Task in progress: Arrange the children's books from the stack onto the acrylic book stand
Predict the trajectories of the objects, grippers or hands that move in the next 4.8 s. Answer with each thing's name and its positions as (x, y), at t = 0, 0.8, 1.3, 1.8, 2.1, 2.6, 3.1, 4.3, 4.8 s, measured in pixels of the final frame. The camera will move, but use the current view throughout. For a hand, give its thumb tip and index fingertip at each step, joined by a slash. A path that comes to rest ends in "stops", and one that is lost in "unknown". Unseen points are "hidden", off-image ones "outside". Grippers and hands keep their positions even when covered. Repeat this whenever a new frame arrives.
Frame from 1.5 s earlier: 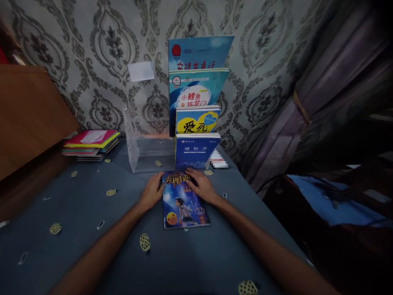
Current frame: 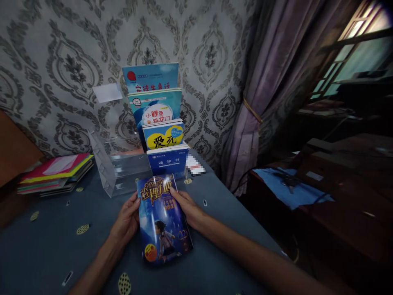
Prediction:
dark blue book with gold title: (163, 218) (165, 221) (171, 161) (170, 161) (168, 162) stops
left hand: (144, 198)/(146, 189) (147, 220)/(152, 216) (152, 166)/(153, 162) (154, 166)/(157, 161) (152, 167)/(152, 165) (152, 169)/(151, 167) (151, 166)/(151, 160) (151, 166)/(146, 153) (150, 163)/(150, 151)
right hand: (170, 186)/(163, 192) (186, 220)/(177, 214) (183, 161)/(179, 155) (179, 160)/(177, 152) (179, 160)/(178, 156) (179, 164)/(181, 161) (180, 164)/(182, 156) (181, 160)/(182, 153) (176, 153)/(179, 141)

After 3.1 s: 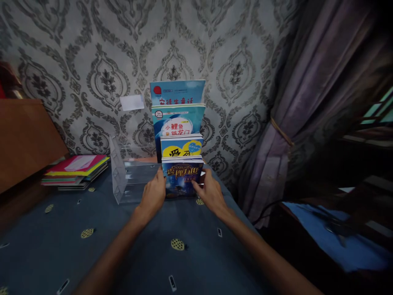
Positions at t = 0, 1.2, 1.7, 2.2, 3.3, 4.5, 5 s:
left hand: (163, 179)/(164, 171) (163, 179)/(159, 164) (163, 175)/(164, 162) (163, 175)/(164, 161) (149, 175)/(155, 167) (164, 195)/(165, 193) (165, 192)/(164, 192)
right hand: (194, 181)/(197, 172) (195, 177)/(197, 169) (192, 169)/(195, 156) (192, 170)/(194, 157) (192, 172)/(195, 160) (191, 188)/(191, 180) (193, 188)/(193, 183)

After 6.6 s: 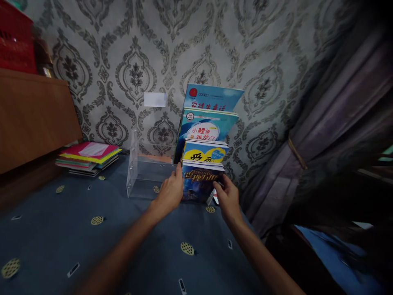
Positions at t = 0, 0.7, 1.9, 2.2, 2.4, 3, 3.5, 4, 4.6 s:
pink picture puzzle book: (91, 150) (91, 150) (91, 150) (91, 150) (91, 150) (91, 150) (88, 153) (86, 181) (88, 201)
left hand: (180, 184)/(181, 163) (181, 184)/(180, 162) (176, 185)/(177, 166) (123, 176)/(128, 169) (95, 167)/(96, 162) (104, 164)/(98, 155) (96, 171)/(94, 164) (53, 219)/(70, 206) (85, 193)/(80, 186)
right hand: (212, 180)/(212, 170) (212, 181)/(211, 169) (213, 184)/(216, 171) (208, 210)/(208, 202) (191, 225)/(188, 221) (180, 236)/(175, 233) (180, 236)/(175, 235) (179, 235)/(175, 237) (179, 236)/(174, 239)

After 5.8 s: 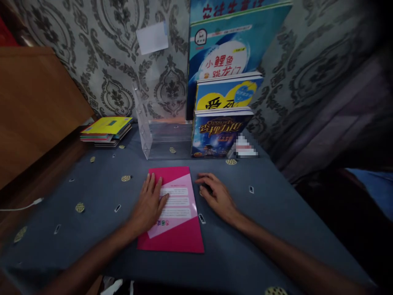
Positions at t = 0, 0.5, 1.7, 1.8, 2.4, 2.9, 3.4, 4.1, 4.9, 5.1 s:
pink picture puzzle book: (171, 206) (193, 208) (174, 204) (176, 204) (180, 198) (181, 198) (181, 199) (184, 206) (191, 198) (192, 199)
left hand: (166, 195)/(162, 178) (182, 190)/(180, 177) (204, 202)/(195, 193) (203, 201)/(196, 194) (200, 192)/(198, 196) (200, 191)/(197, 198) (203, 197)/(199, 196) (200, 191)/(196, 182) (214, 237)/(214, 219) (215, 233)/(214, 221)
right hand: (202, 187)/(194, 184) (194, 191)/(183, 182) (214, 177)/(205, 172) (216, 176)/(206, 172) (223, 173)/(213, 169) (225, 172)/(215, 168) (222, 177)/(211, 171) (202, 186)/(194, 177) (196, 176)/(190, 167) (199, 180)/(192, 172)

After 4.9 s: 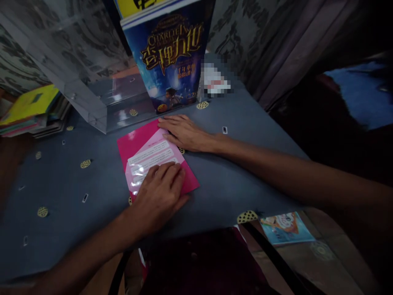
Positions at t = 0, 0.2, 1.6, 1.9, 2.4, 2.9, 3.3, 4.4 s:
pink picture puzzle book: (156, 162) (155, 163) (155, 164) (152, 165) (163, 208) (154, 203) (137, 170) (159, 165)
left hand: (188, 191)/(187, 174) (187, 188)/(187, 176) (185, 195)/(187, 183) (164, 213)/(165, 186) (139, 260)/(161, 244) unknown
right hand: (163, 135)/(155, 127) (167, 139)/(158, 133) (191, 176)/(182, 178) (197, 189)/(182, 187) (219, 247)/(196, 244) (194, 205)/(172, 191) (151, 151)/(162, 154) (138, 157)/(125, 150)

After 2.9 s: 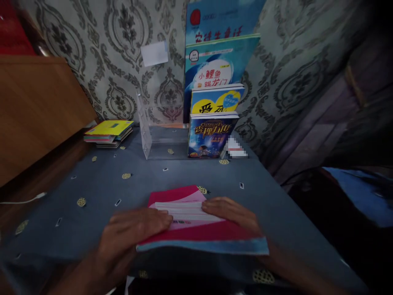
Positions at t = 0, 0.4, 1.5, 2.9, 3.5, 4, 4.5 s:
pink picture puzzle book: (187, 217) (180, 189) (182, 197) (172, 197) stops
right hand: (219, 228)/(203, 212) (197, 179)/(199, 185) (171, 183)/(163, 174) (207, 168)/(198, 161) (214, 165)/(207, 156) (214, 166)/(207, 156) (204, 176)/(196, 170)

